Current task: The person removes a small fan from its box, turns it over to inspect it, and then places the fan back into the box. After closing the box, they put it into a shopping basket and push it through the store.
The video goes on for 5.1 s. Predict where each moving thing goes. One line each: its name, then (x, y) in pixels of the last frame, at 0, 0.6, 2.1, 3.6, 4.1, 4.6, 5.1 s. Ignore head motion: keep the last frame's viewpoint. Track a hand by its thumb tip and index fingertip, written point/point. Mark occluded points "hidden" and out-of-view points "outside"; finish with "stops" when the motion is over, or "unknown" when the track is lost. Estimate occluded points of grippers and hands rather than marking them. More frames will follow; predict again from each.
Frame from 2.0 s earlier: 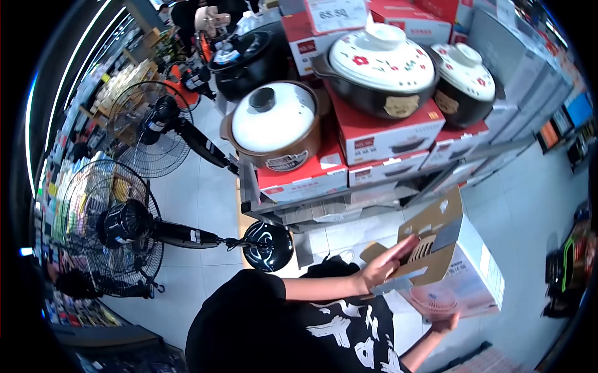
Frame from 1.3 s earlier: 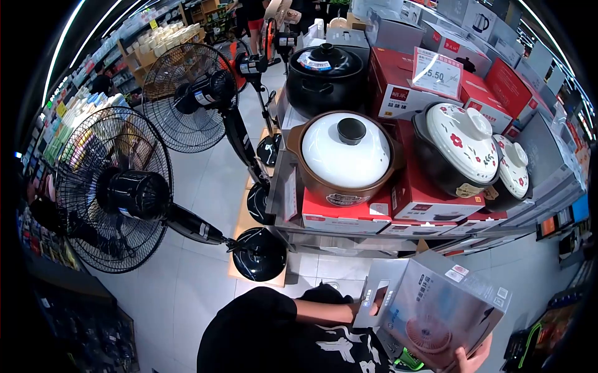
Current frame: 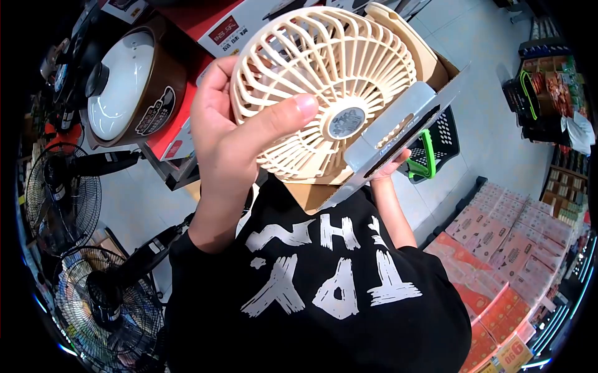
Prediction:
small cream desk fan: (332, 98) (305, 104) (308, 107) (325, 148) (301, 139) (299, 139) (326, 120)
printed cardboard fan box: (402, 135) (432, 173) (464, 138) (471, 132) (447, 155) (435, 183) (449, 152)
left hand: (306, 99)/(275, 64) (149, 178)/(166, 101) (232, 102)/(256, 84) (269, 122)/(290, 114) (269, 119)/(289, 112) (264, 118)/(284, 112) (280, 113)/(300, 107)
right hand: (416, 155)/(394, 122) (418, 154)/(400, 130) (425, 144)/(417, 135) (417, 122)/(395, 112) (426, 131)/(409, 119) (427, 141)/(414, 131) (426, 142)/(415, 135)

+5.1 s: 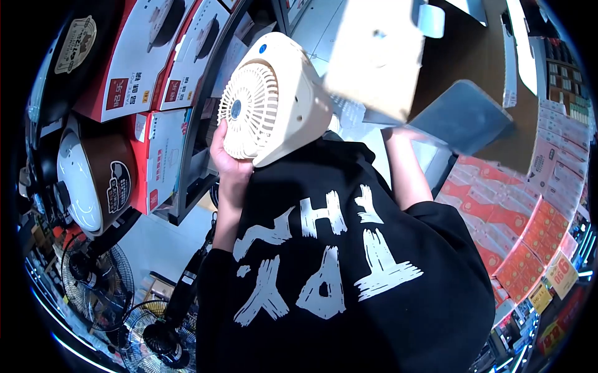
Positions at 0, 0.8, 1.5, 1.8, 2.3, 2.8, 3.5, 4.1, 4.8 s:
small cream desk fan: (271, 103) (286, 96) (317, 119) (330, 143) (341, 122) (331, 137) (221, 221) (233, 198) (351, 91)
printed cardboard fan box: (430, 79) (403, 55) (432, 54) (476, 56) (465, 48) hidden hidden hidden hidden
left hand: (220, 122)/(238, 103) (231, 123)/(244, 102) (285, 169)/(241, 127) (300, 187)/(264, 163) (329, 176)/(294, 138) (323, 182)/(293, 151) (254, 241)/(200, 240) (257, 233)/(206, 224) (320, 151)/(337, 138)
right hand: (398, 76)/(381, 73) (426, 81)/(405, 55) (451, 85)/(428, 51) (492, 99)/(480, 73) (482, 88)/(466, 76) unknown

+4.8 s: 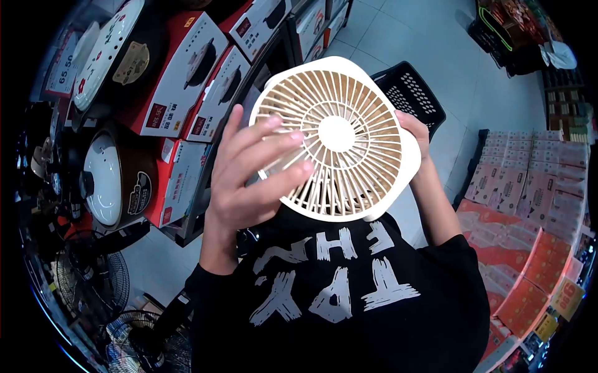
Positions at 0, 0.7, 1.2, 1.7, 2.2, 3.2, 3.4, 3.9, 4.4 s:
small cream desk fan: (336, 140) (345, 95) (352, 108) (347, 109) (340, 111) (340, 111) (341, 112) (359, 114) (447, 175)
left hand: (305, 179)/(311, 167) (310, 125)/(297, 87) (313, 129)/(304, 96) (310, 128)/(303, 98) (302, 130)/(295, 100) (300, 125)/(295, 98) (301, 125)/(296, 98) (312, 125)/(313, 99) (416, 150)/(423, 138)
right hand: (402, 111)/(372, 107) (377, 156)/(387, 120) (414, 150)/(408, 117) (411, 148)/(402, 120) (400, 149)/(395, 119) (400, 148)/(395, 119) (399, 148)/(394, 120) (408, 152)/(411, 136) (455, 222)/(454, 213)

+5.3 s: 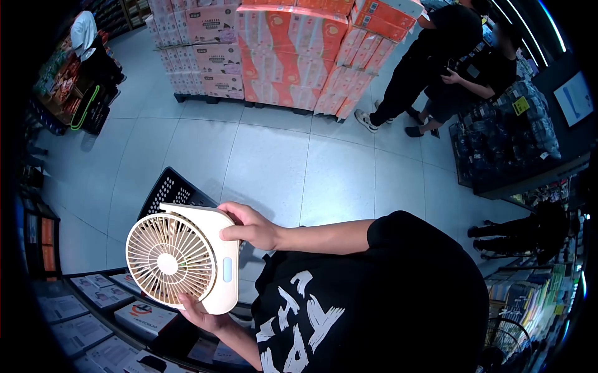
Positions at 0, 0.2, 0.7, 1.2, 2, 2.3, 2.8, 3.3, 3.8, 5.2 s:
small cream desk fan: (183, 260) (183, 260) (184, 257) (185, 259) (186, 259) (186, 258) (186, 259) (186, 259) (185, 269) (206, 348)
left hand: (174, 300)/(174, 276) (174, 299)/(173, 276) (176, 295)/(171, 272) (178, 299)/(175, 273) (178, 299)/(175, 275) (177, 300)/(174, 274) (177, 300)/(173, 276) (180, 297)/(173, 275) (175, 300)/(174, 279) (177, 323)/(171, 316)
right hand: (221, 234)/(213, 223) (221, 233)/(213, 222) (225, 233)/(217, 221) (224, 235)/(217, 222) (226, 235)/(218, 222) (226, 234)/(220, 223) (225, 235)/(217, 222) (223, 233)/(216, 221) (210, 254)/(201, 229) (226, 318)/(203, 307)

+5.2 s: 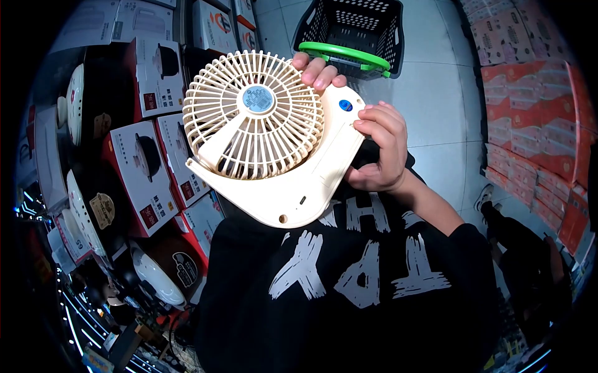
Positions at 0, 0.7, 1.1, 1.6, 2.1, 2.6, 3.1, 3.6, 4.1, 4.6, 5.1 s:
small cream desk fan: (273, 135) (266, 147) (260, 146) (258, 115) (220, 206) (240, 244) (242, 246) (224, 228) (152, 229) (115, 204) (171, 139)
printed cardboard fan box: (49, 159) (49, 159) (49, 159) (49, 159) (49, 159) (50, 167) (28, 180) hidden (260, 8) (340, 71) (345, 87)
left hand: (283, 76)/(296, 65) (259, 90)/(280, 69) (245, 105)/(267, 77) (217, 162)/(235, 116) (219, 246)/(212, 216) (247, 279)/(239, 257) (249, 278)/(240, 259) (226, 268)/(217, 241) (169, 293)/(145, 253) (133, 276)/(110, 237) (153, 228)/(148, 171)
right hand: (341, 152)/(360, 121) (334, 158)/(348, 121) (324, 161)/(335, 117) (308, 160)/(310, 99) (97, 170)/(73, 147) (53, 167)/(30, 205) unknown

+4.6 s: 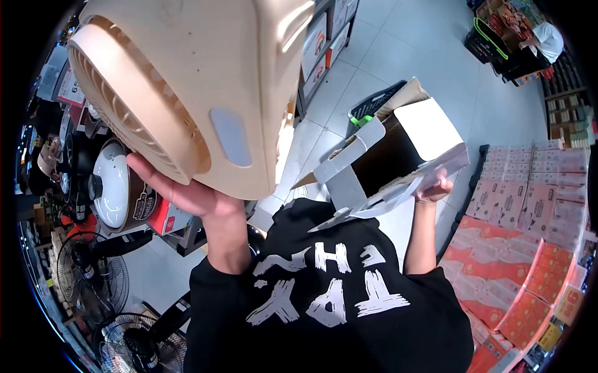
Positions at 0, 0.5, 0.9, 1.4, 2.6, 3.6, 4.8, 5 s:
small cream desk fan: (192, 93) (294, 107) (304, 109) (286, 111) (316, 110) (307, 45) (417, 154) (410, 153)
printed cardboard fan box: (388, 159) (378, 170) (381, 174) (368, 168) (382, 180) (376, 169) (401, 239) (402, 245)
left hand: (135, 166)/(151, 110) (210, 148)/(244, 104) (232, 152)/(260, 114) (253, 172)/(260, 129) (273, 151)/(281, 114) (268, 78)/(268, 61) (386, 154)/(386, 121) (376, 153)/(377, 120)
right hand: (443, 180)/(439, 179) (418, 179)/(409, 151) (413, 178)/(403, 153) (407, 180)/(395, 157) (402, 187)/(393, 160) (375, 202)/(370, 178) (452, 334)/(448, 299) (446, 334)/(457, 316)

